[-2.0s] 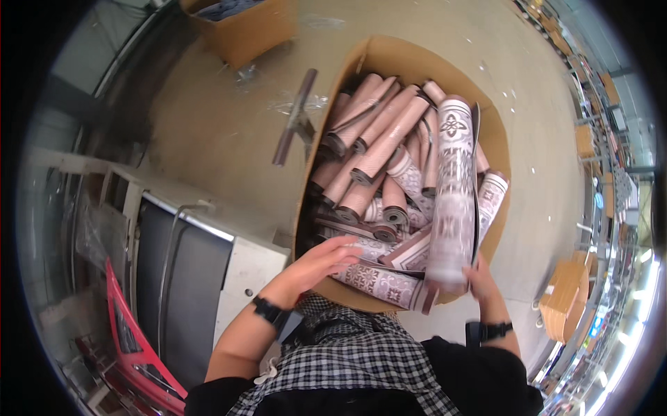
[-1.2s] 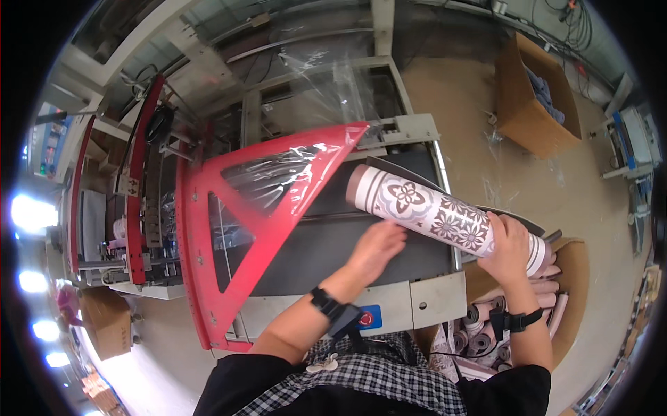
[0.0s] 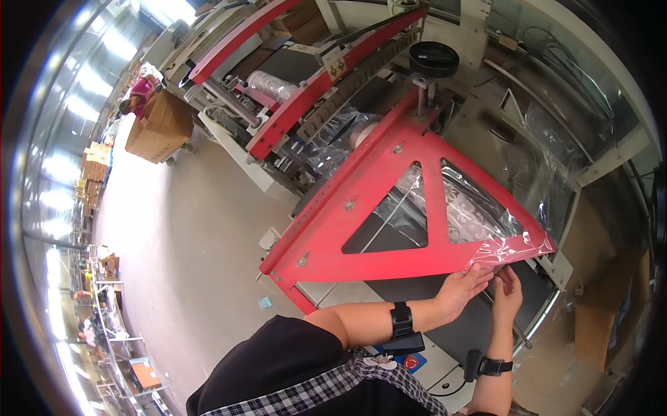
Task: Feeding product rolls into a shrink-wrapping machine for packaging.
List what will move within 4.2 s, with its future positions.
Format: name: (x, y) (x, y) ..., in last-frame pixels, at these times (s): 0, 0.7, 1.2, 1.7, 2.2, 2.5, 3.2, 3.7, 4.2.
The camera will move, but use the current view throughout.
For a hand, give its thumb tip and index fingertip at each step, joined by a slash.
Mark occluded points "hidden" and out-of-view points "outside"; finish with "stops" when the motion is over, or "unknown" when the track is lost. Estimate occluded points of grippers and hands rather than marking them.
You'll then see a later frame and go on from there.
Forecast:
pink and white patterned rolled mat: (438, 196) (316, 140) stops
pink and white patterned rolled mat: outside outside outside outside outside outside (517, 410) (533, 337) (494, 273)
left hand: (475, 263)/(485, 263) (478, 264)/(489, 263) (478, 316)/(481, 306) (465, 399)/(464, 393) (448, 412)/(445, 405) outside (497, 368)/(496, 364) (475, 296)/(475, 291) (465, 298)/(472, 288)
right hand: (498, 278)/(506, 268) (517, 269)/(532, 248) (478, 389)/(491, 390) outside outside outside outside (522, 353)/(544, 329) (508, 326)/(537, 303)

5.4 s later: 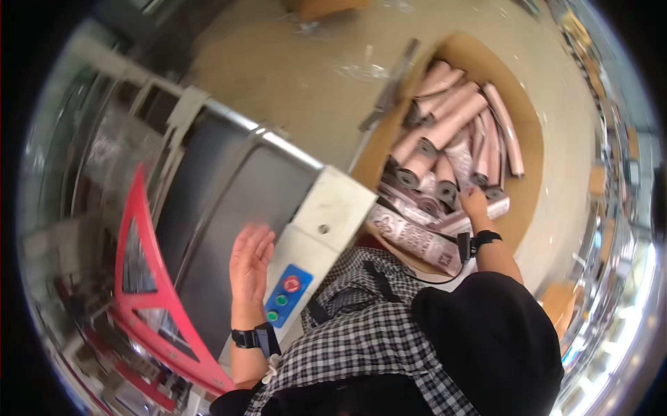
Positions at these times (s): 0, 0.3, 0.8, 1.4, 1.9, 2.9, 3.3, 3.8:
pink and white patterned rolled mat: (415, 239) (411, 238) (458, 226) (292, 191) (238, 139) (174, 223) (164, 262) hidden
left hand: (250, 241)/(253, 225) (333, 214)/(333, 205) (392, 249)/(393, 227) (338, 232)/(319, 172) (176, 262)/(182, 240) (174, 262)/(178, 247) (175, 265)/(179, 250) (185, 265)/(188, 253)
right hand: (455, 194)/(466, 191) (427, 272)/(433, 244) (484, 286)/(481, 243) (378, 216)/(344, 170) (300, 117)/(252, 88) (219, 169)/(213, 144) (196, 212)/(188, 195) (375, 130)/(375, 125)

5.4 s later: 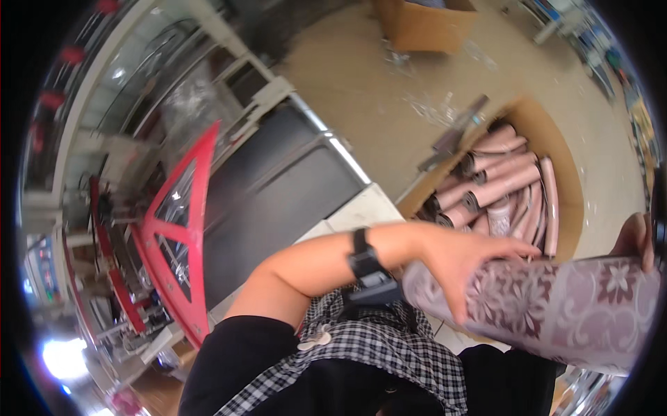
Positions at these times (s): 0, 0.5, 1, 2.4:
pink and white patterned rolled mat: (537, 307) (250, 157) (254, 151) (174, 232)
left hand: (450, 322)/(526, 251) (329, 181)/(325, 114) (254, 171)/(249, 137) (223, 224)/(233, 211)

